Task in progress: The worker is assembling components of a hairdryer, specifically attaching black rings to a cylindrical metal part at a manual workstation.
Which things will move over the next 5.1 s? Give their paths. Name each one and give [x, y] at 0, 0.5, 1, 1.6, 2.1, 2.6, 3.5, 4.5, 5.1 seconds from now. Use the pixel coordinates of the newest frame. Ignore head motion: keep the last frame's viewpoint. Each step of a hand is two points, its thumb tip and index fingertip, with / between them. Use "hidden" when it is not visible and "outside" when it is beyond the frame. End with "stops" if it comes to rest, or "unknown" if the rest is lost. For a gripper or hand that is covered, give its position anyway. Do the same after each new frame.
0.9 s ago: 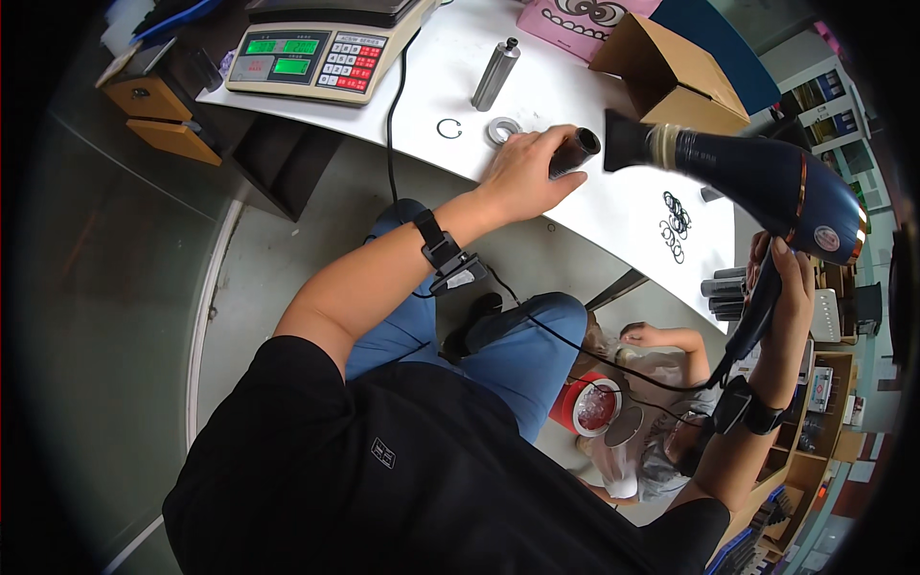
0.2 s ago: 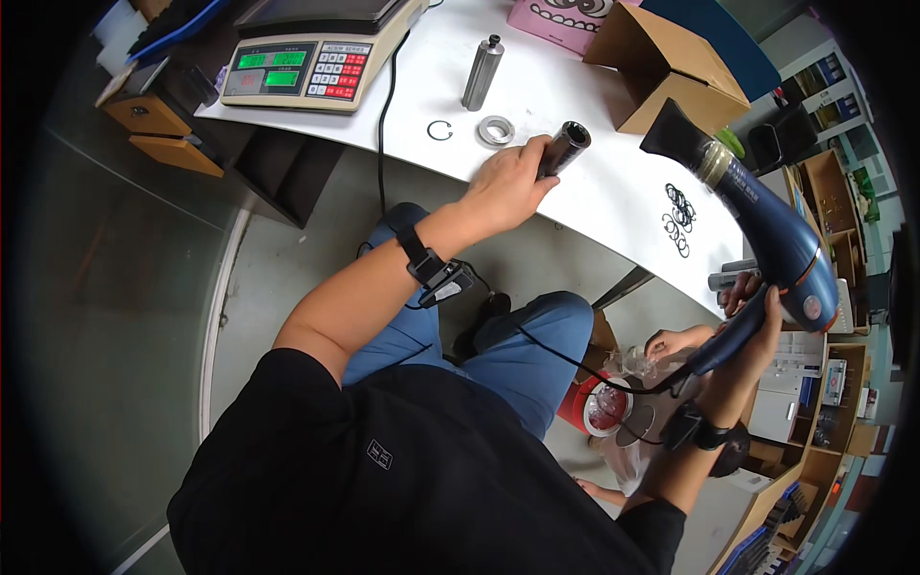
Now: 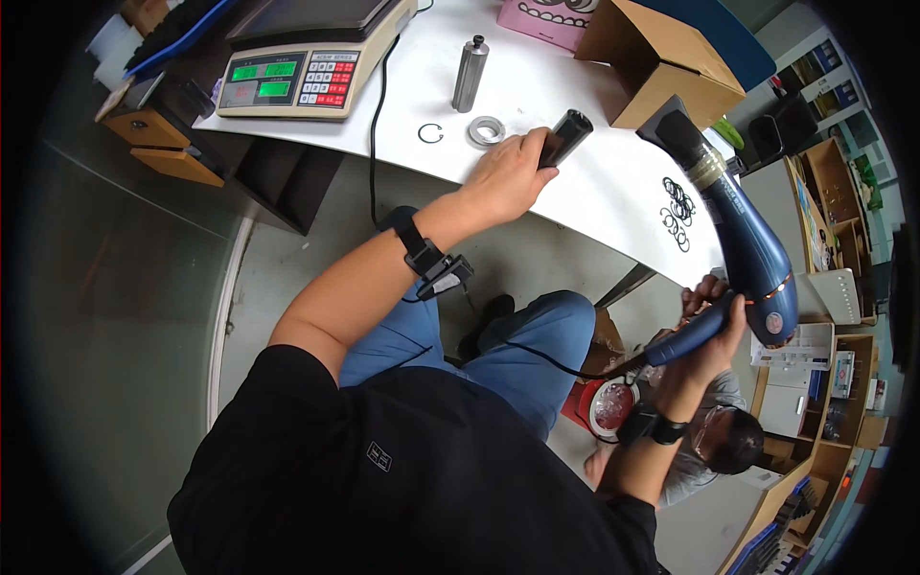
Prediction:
blue hair dryer: [745, 241] [684, 194] [676, 181] [721, 271] [669, 309] [674, 302] [693, 294] [724, 274] [740, 261]
dark hollow metal tube: [562, 139] [588, 181] [588, 181] [588, 181] [585, 170] stops
left hand: [556, 171]/[547, 138] [611, 185]/[607, 153] [640, 155]/[624, 115] [579, 182]/[584, 133] [595, 185]/[609, 152] [590, 181]/[604, 148] [583, 193]/[581, 163] [585, 196]/[580, 164] [571, 187]/[579, 159]
right hand: [737, 293]/[712, 297] [677, 221]/[646, 218] [662, 199]/[631, 196] [707, 313]/[680, 309] [670, 358]/[642, 359] [672, 345]/[641, 345] [686, 350]/[657, 345] [717, 332]/[714, 325] [733, 321]/[732, 310]

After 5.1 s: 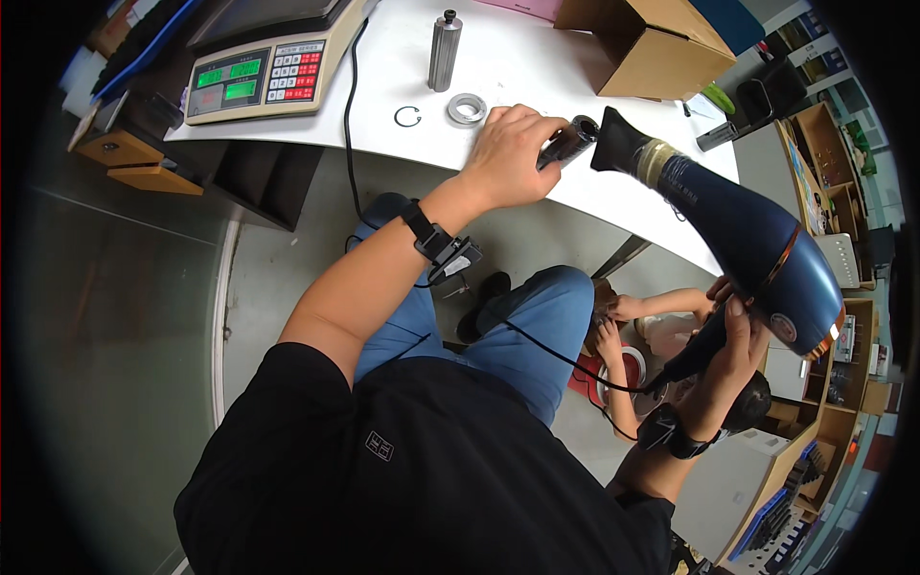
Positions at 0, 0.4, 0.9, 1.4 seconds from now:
blue hair dryer: [740, 233] [743, 236] [696, 165] [551, 68]
dark hollow metal tube: [568, 142] [570, 142] [526, 136] [488, 200]
left hand: [558, 160]/[565, 131] [568, 164]/[564, 131] [529, 139]/[545, 138] [496, 231]/[485, 190]
right hand: [735, 297]/[734, 284] [735, 297]/[728, 288] [680, 210]/[678, 199] [563, 104]/[578, 92]

